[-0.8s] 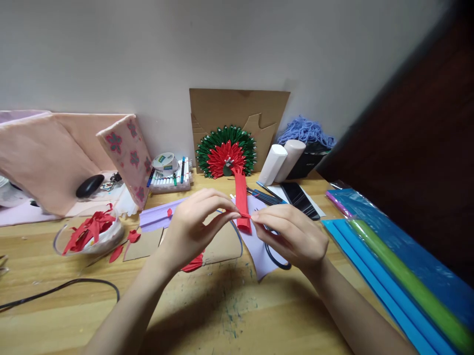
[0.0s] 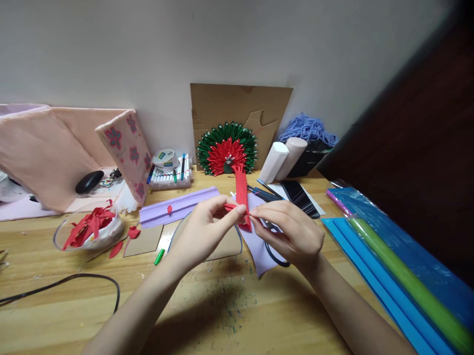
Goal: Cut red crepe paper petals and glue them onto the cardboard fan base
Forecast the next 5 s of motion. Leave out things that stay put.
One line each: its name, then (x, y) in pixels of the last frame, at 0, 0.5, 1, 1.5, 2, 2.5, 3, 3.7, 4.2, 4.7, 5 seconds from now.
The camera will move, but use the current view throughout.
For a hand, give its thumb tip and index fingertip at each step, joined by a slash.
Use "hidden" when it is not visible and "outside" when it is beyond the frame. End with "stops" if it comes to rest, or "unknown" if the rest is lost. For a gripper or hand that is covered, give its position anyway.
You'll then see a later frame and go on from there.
red crepe paper petal: (235, 208) (233, 207) (235, 207) (239, 207) (235, 209) (234, 207) (238, 208) (240, 202) (243, 201) stops
left hand: (246, 209)/(245, 219) (245, 208)/(245, 216) (246, 209)/(243, 217) (242, 206)/(241, 212) (252, 212)/(251, 212) (251, 212)/(250, 208) (239, 199)/(239, 212) (247, 209)/(246, 214) (247, 209)/(244, 213) (249, 206)/(243, 212) (251, 206)/(242, 211)
right hand: (255, 221)/(251, 216) (249, 215)/(246, 211) (249, 216)/(249, 216) (250, 212)/(251, 215) (248, 215)/(250, 217) (253, 215)/(252, 214) stops

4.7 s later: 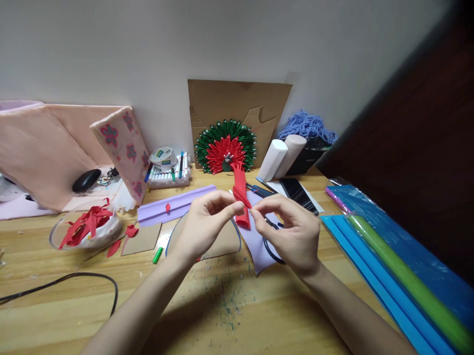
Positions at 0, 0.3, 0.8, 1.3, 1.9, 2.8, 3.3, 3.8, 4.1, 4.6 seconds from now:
red crepe paper petal: (242, 198) (242, 199) (243, 201) (243, 201) (239, 202) (239, 205) (231, 204) stops
left hand: (247, 203)/(241, 209) (249, 204)/(240, 209) (250, 205)/(240, 208) (249, 207)/(240, 208) (248, 206)/(241, 210) (237, 194)/(235, 203) (245, 205)/(241, 212) (243, 205)/(242, 214) (245, 205)/(242, 215) (247, 207)/(243, 213)
right hand: (254, 213)/(254, 213) (252, 213)/(253, 214) (252, 215)/(251, 215) (251, 217)/(251, 217) (249, 221)/(249, 220) (249, 218)/(249, 216) (249, 216)/(246, 216) stops

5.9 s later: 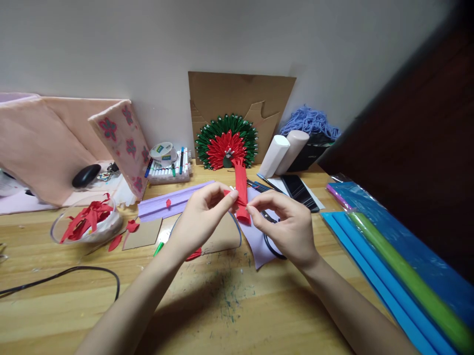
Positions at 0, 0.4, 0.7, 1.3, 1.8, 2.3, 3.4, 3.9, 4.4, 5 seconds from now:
red crepe paper petal: (236, 200) (234, 197) (229, 196) (112, 259) outside outside (180, 218) (168, 213) stops
white hot glue gun: hidden hidden outside outside outside outside (235, 245) (234, 242) (233, 243) (237, 244)
left hand: (241, 195)/(239, 203) (250, 202)/(247, 207) (244, 202)/(239, 206) (132, 258)/(130, 260) outside outside (192, 223)/(191, 225) (180, 216)/(180, 219) stops
right hand: (250, 209)/(249, 209) (251, 210)/(251, 210) (248, 211)/(246, 210) (204, 239)/(201, 242) outside outside (226, 261)/(229, 273) (225, 257)/(234, 274) (225, 258)/(241, 270) (228, 260)/(228, 270)

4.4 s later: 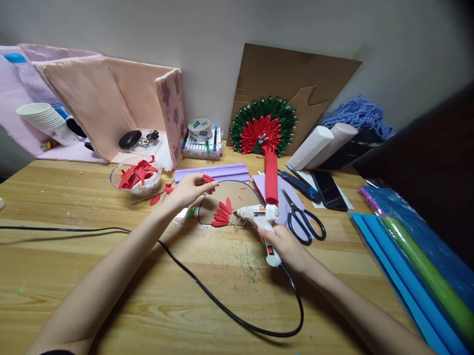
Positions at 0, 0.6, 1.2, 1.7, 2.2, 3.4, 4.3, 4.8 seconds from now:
red crepe paper petal: (208, 178) (207, 178) (177, 184) hidden (25, 256) (263, 189) (234, 207) (235, 206)
white hot glue gun: (261, 218) (264, 220) (266, 204) (41, 208) stops
left hand: (222, 184)/(217, 187) (219, 182)/(216, 187) (189, 190)/(186, 196) unknown
right hand: (257, 227)/(270, 240) (259, 229)/(255, 239) (251, 214)/(245, 223) outside/(8, 224) unknown

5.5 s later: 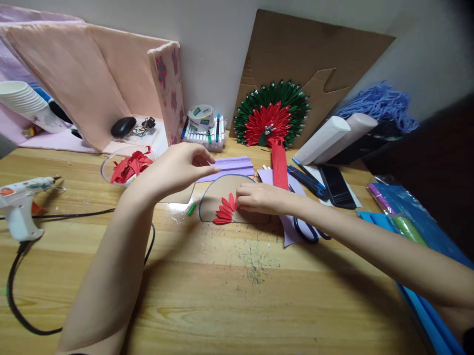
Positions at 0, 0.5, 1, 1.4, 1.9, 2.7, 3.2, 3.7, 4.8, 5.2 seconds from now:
left hand: (221, 168)/(215, 167) (218, 168)/(214, 167) (219, 169)/(214, 167) (238, 188)/(233, 192) (240, 194)/(237, 196) stops
right hand: (240, 204)/(242, 208) (238, 204)/(239, 209) (241, 203)/(240, 207) (250, 204)/(246, 205) (246, 206)/(242, 206) (244, 209)/(238, 209) stops

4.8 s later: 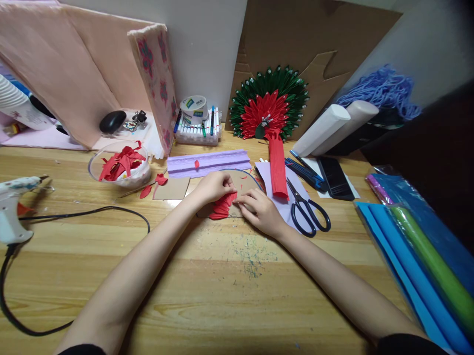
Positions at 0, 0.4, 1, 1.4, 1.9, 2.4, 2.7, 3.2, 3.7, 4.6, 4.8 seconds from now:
right hand: (241, 205)/(233, 204) (240, 206)/(233, 205) (241, 205)/(235, 206) (247, 208)/(238, 206) (241, 203)/(239, 205) (242, 201)/(240, 202) (240, 203)/(241, 206) (239, 205)/(237, 206) (237, 206)/(236, 207) (243, 201)/(244, 204) (246, 201)/(249, 205)

